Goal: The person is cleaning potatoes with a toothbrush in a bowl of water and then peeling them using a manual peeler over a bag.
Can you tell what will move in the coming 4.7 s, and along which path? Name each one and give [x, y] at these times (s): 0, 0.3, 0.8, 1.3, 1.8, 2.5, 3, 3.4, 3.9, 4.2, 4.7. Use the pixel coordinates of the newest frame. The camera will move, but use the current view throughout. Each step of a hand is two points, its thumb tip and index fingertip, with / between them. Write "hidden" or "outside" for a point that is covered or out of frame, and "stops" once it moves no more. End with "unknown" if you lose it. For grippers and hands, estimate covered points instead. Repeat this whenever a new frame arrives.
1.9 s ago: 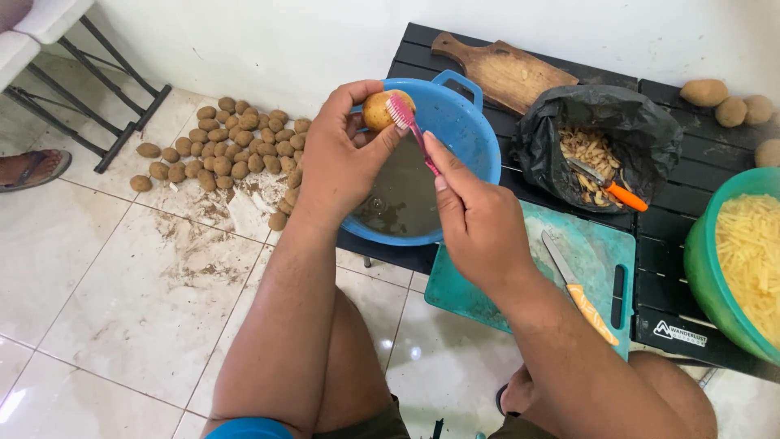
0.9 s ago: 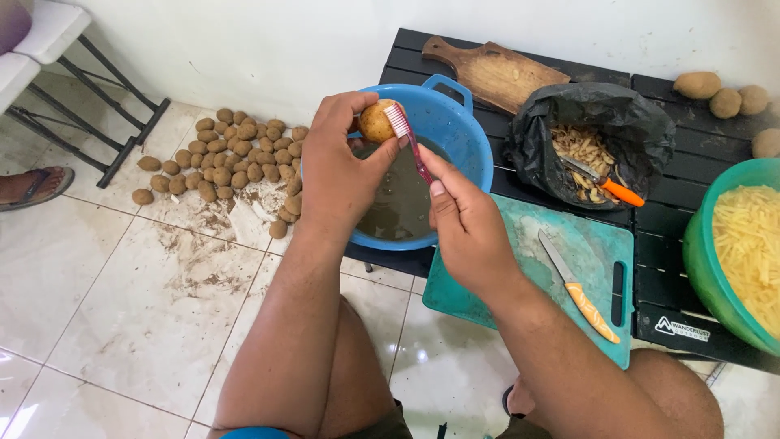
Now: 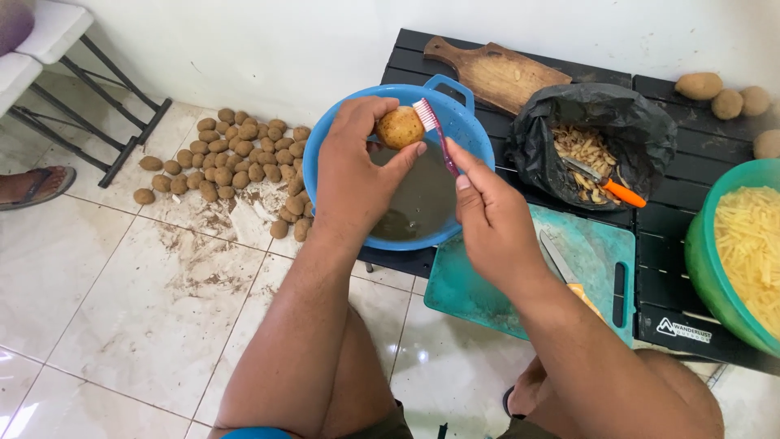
small yellow-brown potato: [400, 127] [404, 134] [407, 135] stops
pink toothbrush: [451, 165] [450, 172] [455, 172] [456, 175] [459, 174] [454, 181] [457, 179] [454, 180] [451, 183] [455, 177] [457, 177]
left hand: [421, 148]/[394, 102] [426, 156]/[400, 109] [429, 159]/[403, 112] stops
right hand: [465, 180]/[441, 141] [467, 189]/[442, 147] [471, 190]/[448, 150] [473, 194]/[451, 155] [474, 191]/[453, 152] [472, 203]/[450, 160] [471, 198]/[451, 156] [470, 201]/[449, 160] [466, 203]/[446, 161] [470, 197]/[449, 156] [473, 198]/[453, 156]

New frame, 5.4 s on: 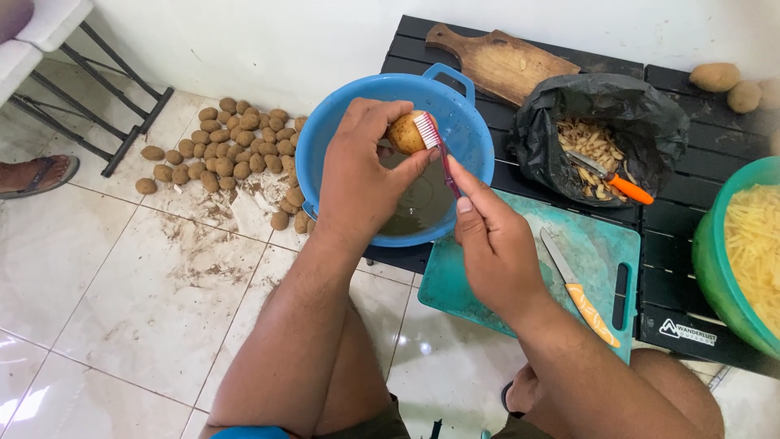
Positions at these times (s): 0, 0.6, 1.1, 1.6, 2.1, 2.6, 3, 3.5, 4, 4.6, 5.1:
small yellow-brown potato: [408, 133] [413, 136] [414, 134] [411, 134] [408, 131] [383, 111] [378, 114] [411, 132] [414, 139] stops
pink toothbrush: [451, 182] [459, 176] [460, 177] [457, 181] [443, 188] [449, 163] [457, 148] [464, 177] [472, 173] [468, 178] [464, 176]
left hand: [436, 156]/[409, 107] [438, 158]/[410, 106] [439, 157]/[411, 107] [436, 157]/[409, 109] [429, 154]/[404, 104] [380, 101]/[380, 99] [364, 96]/[370, 113] [429, 158]/[419, 103] [429, 169]/[424, 108] [428, 170]/[424, 111] [433, 162]/[421, 112]
right hand: [471, 200]/[449, 158] [474, 199]/[454, 156] [476, 202]/[457, 156] [473, 205]/[453, 161] [461, 211]/[437, 169] [449, 166]/[445, 156] [473, 161]/[454, 130] [470, 207]/[462, 155] [474, 197]/[470, 150] [470, 202]/[464, 155] [468, 201]/[463, 155]

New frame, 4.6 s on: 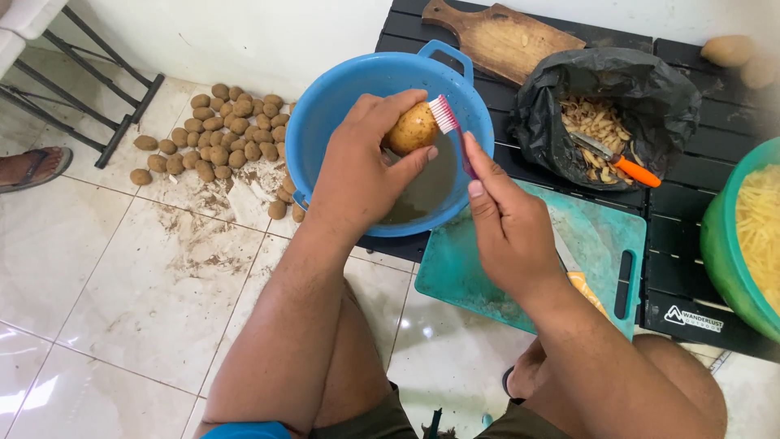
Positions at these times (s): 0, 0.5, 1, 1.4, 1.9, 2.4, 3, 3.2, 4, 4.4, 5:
pink toothbrush: [469, 166] [465, 164] [461, 171] [467, 162] [466, 164] [460, 168] [459, 171] [462, 166] [450, 179] [448, 183] [457, 173]
left hand: [428, 157]/[423, 95] [433, 149]/[420, 96] [434, 160]/[417, 102] [428, 162]/[415, 104] [433, 160]/[418, 107] [431, 161]/[419, 109] [433, 160]/[420, 112] [431, 162]/[421, 116] [425, 166]/[415, 117] [425, 167]/[404, 112] [426, 161]/[406, 102]
right hand: [472, 191]/[466, 141] [469, 190]/[465, 142] [466, 195]/[458, 147] [470, 188]/[468, 139] [469, 189]/[465, 139] [465, 194]/[457, 146] [463, 196]/[457, 147] [464, 191]/[461, 142] [454, 203]/[446, 155] [460, 196]/[443, 147] [467, 192]/[454, 144]

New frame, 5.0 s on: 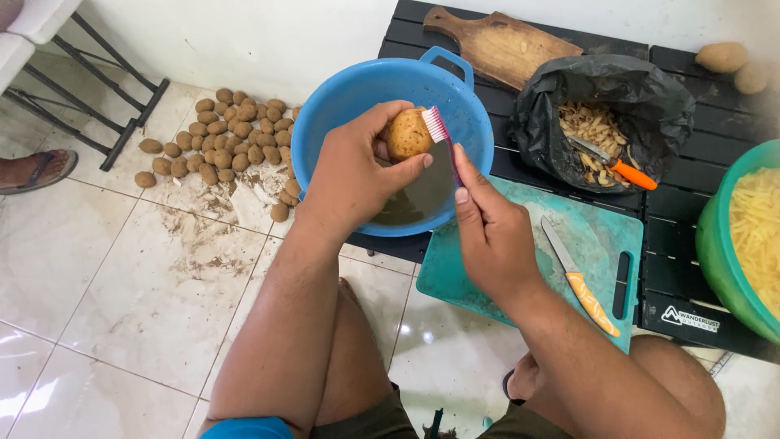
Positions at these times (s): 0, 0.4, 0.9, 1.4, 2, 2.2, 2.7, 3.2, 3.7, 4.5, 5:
pink toothbrush: [456, 176] [457, 174] [460, 172] [481, 178] [464, 177] [460, 182] [461, 180] [465, 174] [462, 181] [464, 175] [457, 179]
left hand: [426, 164]/[407, 107] [428, 162]/[415, 103] [426, 161]/[413, 102] [412, 163]/[414, 116] [408, 160]/[407, 114] [404, 156]/[402, 107] [402, 156]/[402, 104] [409, 159]/[411, 106] [403, 154]/[404, 101] [417, 162]/[422, 103] [411, 165]/[419, 105]
right hand: [465, 194]/[453, 148] [465, 194]/[452, 145] [469, 194]/[457, 146] [490, 198]/[482, 166] [477, 207]/[463, 163] [477, 212]/[460, 169] [476, 211]/[461, 168] [477, 209]/[466, 164] [477, 212]/[462, 171] [477, 205]/[464, 162] [469, 204]/[454, 163]

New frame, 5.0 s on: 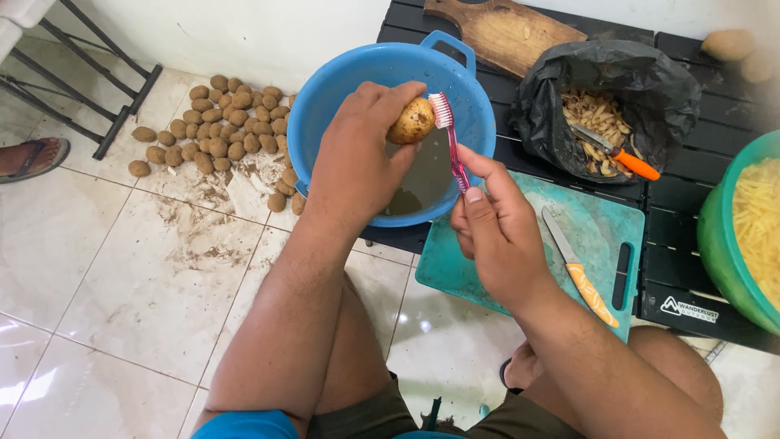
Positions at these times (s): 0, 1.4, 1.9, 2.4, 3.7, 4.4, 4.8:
small yellow-brown potato: [411, 121] [416, 104] [415, 106] [394, 95] [383, 95] [396, 104] [378, 108]
pink toothbrush: [457, 167] [470, 156] [469, 150] [451, 168] [494, 72] [501, 93] [494, 84]
left hand: [408, 152]/[418, 89] [417, 125]/[418, 81] [420, 134]/[418, 79] [403, 122]/[388, 66] [402, 119]/[377, 75] [413, 128]/[388, 82] [395, 126]/[379, 83]
right hand: [470, 193]/[453, 150] [476, 193]/[467, 144] [481, 185]/[469, 137] [467, 200]/[449, 155] [502, 89]/[489, 80] [497, 109]/[493, 70] [645, 108]/[643, 89]

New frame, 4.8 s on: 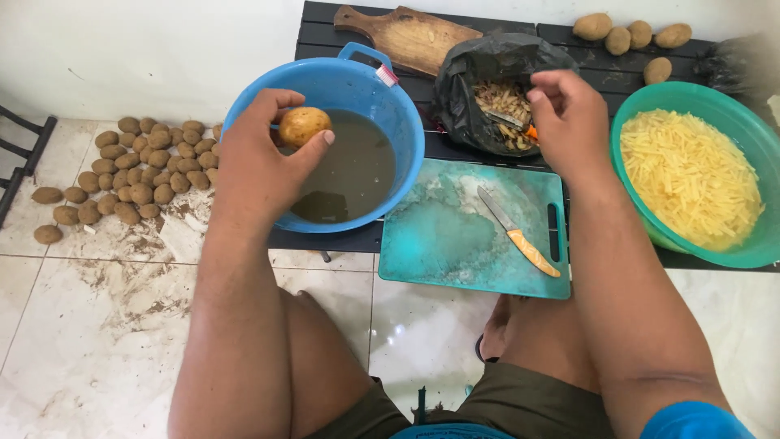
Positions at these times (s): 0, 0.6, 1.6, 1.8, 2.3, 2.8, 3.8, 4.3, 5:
small yellow-brown potato: [303, 127] [443, 93] [484, 93] [482, 94] [480, 99] [495, 113] [496, 110] [501, 117] [494, 115]
orange-handled peeler: [525, 128] [523, 128] [572, 85] [569, 93] [575, 94] [594, 103] [596, 107] [568, 106] [594, 109]
left hand: [323, 142]/[300, 104] [466, 98]/[455, 72] [481, 83]/[470, 89] [473, 86]/[469, 88] [465, 89]/[472, 97] [487, 99]/[488, 109] [489, 95]/[488, 109] [497, 100]/[489, 114] [493, 95]/[490, 115]
right hand: [537, 98]/[533, 83] [526, 147]/[527, 133] [530, 114]/[514, 123] [524, 126]/[515, 126] [522, 124]/[517, 136] [539, 126]/[530, 145] [542, 132]/[536, 152] [527, 124]/[520, 151] [540, 132]/[534, 153]

